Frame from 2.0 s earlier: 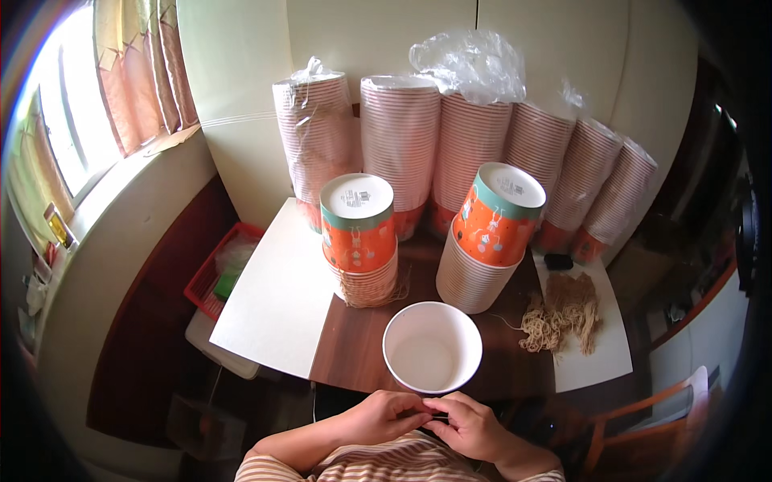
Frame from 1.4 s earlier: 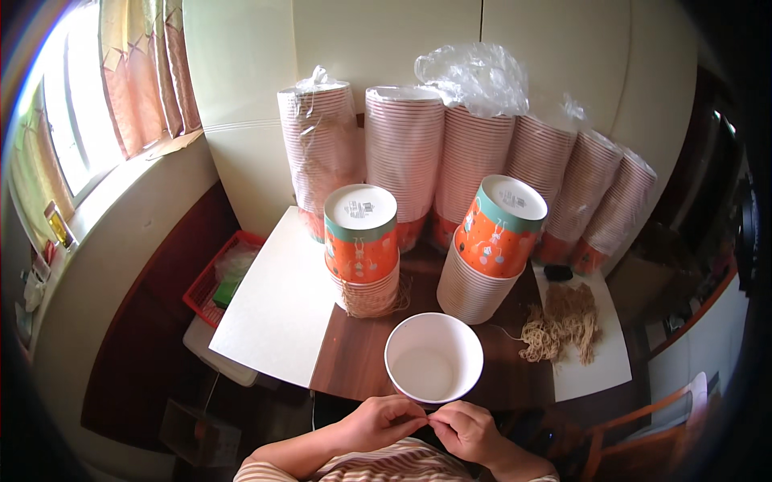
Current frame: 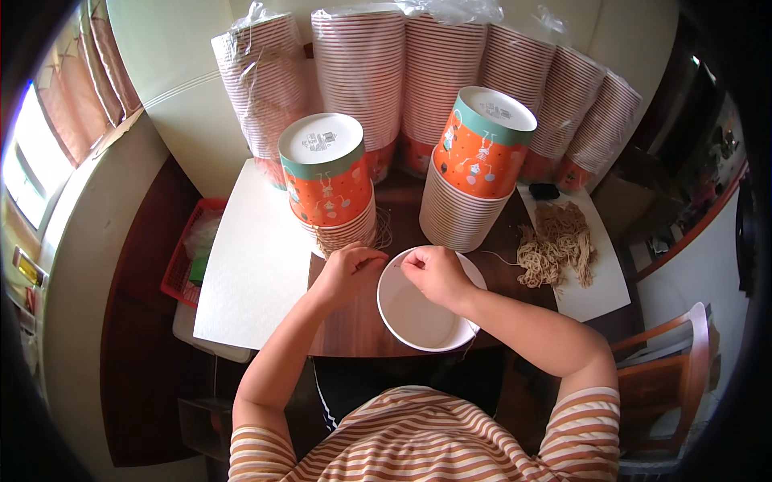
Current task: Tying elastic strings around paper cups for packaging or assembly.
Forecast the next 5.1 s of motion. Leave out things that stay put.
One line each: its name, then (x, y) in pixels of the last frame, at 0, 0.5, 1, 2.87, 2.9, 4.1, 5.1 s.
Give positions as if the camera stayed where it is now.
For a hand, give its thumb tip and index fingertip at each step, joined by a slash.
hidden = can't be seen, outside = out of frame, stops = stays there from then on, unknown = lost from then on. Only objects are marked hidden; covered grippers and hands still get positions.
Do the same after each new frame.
orange paper cup with white interior: (431, 300) (431, 300) (430, 299) (446, 288) (446, 289) (426, 280) (378, 280)
beige elastic string: (403, 265) (399, 265) (395, 262) (418, 343) (418, 343) (409, 335) (391, 335)
left hand: (378, 263)/(382, 256) (382, 265)/(387, 257) (384, 267)/(392, 257) (410, 361)/(409, 348) (409, 358)/(409, 342) (406, 343)/(407, 338) (389, 336)/(390, 342)
right hand: (405, 264)/(406, 268) (404, 265)/(407, 269) (401, 264)/(402, 266) (419, 358)/(423, 353) (419, 358)/(423, 353) (422, 340)/(425, 334) (397, 333)/(392, 330)

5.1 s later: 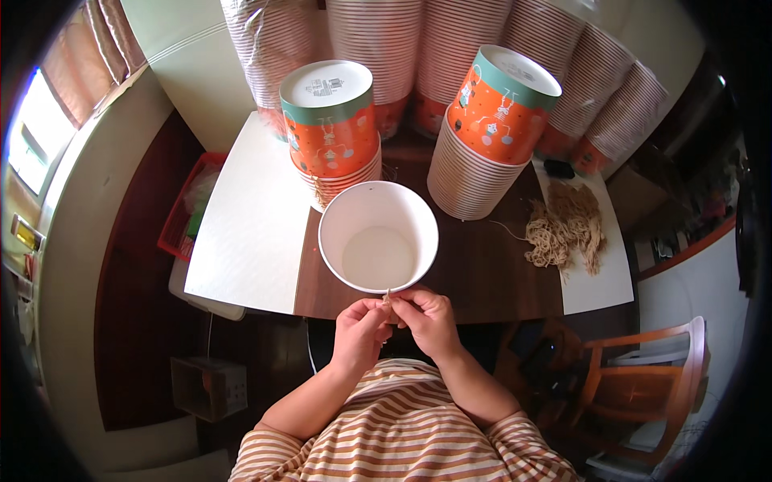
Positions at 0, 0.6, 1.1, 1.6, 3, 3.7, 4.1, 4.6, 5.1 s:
orange paper cup with white interior: (378, 239) (370, 240) (369, 242) (371, 243) (370, 239) (371, 240) (362, 241) (368, 241) (367, 232)
left hand: (385, 301)/(385, 307) (382, 309)/(383, 309) (381, 313)/(380, 308) (372, 315)/(371, 311) (379, 310)/(375, 305) (377, 309)/(378, 308) (379, 314)/(377, 312) (383, 317)/(381, 313) (386, 321)/(384, 315)
right hand: (394, 299)/(389, 295) (396, 300)/(388, 297) (394, 305)/(386, 303) (391, 303)/(382, 298) (399, 294)/(400, 294) (400, 293)/(402, 293) (393, 301)/(393, 297) (381, 306)/(384, 301) (389, 283)/(396, 285)

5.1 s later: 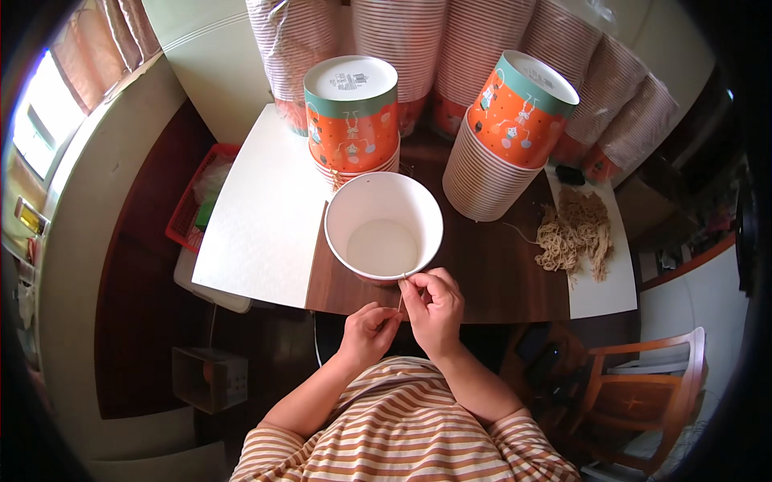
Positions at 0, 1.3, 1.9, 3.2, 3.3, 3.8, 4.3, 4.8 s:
orange paper cup with white interior: (384, 229) (480, 244) (483, 242) (483, 242) (483, 242) (483, 242) (488, 238) (477, 242)
beige elastic string: (401, 300) (443, 328) (471, 317) (459, 320) (457, 316) (464, 317) (455, 287) (440, 232)
left hand: (398, 319)/(396, 312) (383, 359)/(389, 361) (393, 300)/(418, 331) (404, 346)/(408, 351) (404, 339)/(411, 347) (408, 346)/(408, 345) (413, 309)/(420, 300) (420, 237)/(421, 227)
right hand: (404, 280)/(411, 282) (527, 220)/(534, 216) (412, 340)/(415, 320) (415, 348)/(414, 339) (418, 344)/(417, 338) (422, 342)/(424, 338) (460, 287)/(463, 287) (444, 232)/(445, 232)

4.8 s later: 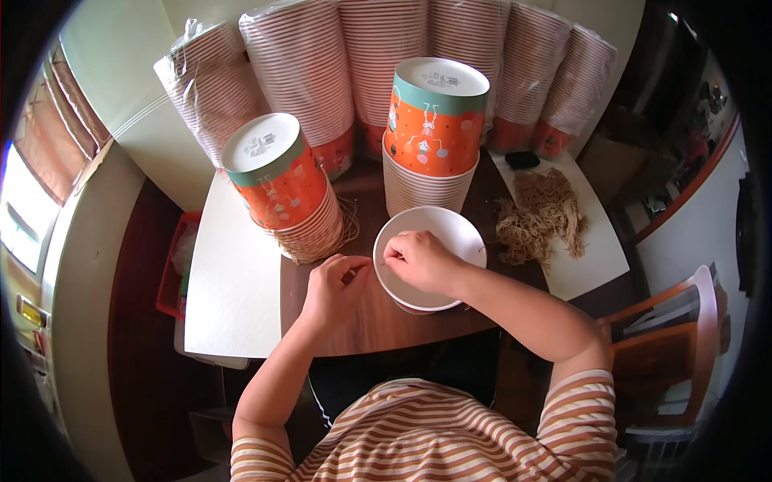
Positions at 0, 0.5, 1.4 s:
beige elastic string: (386, 261) (380, 263) (377, 274)

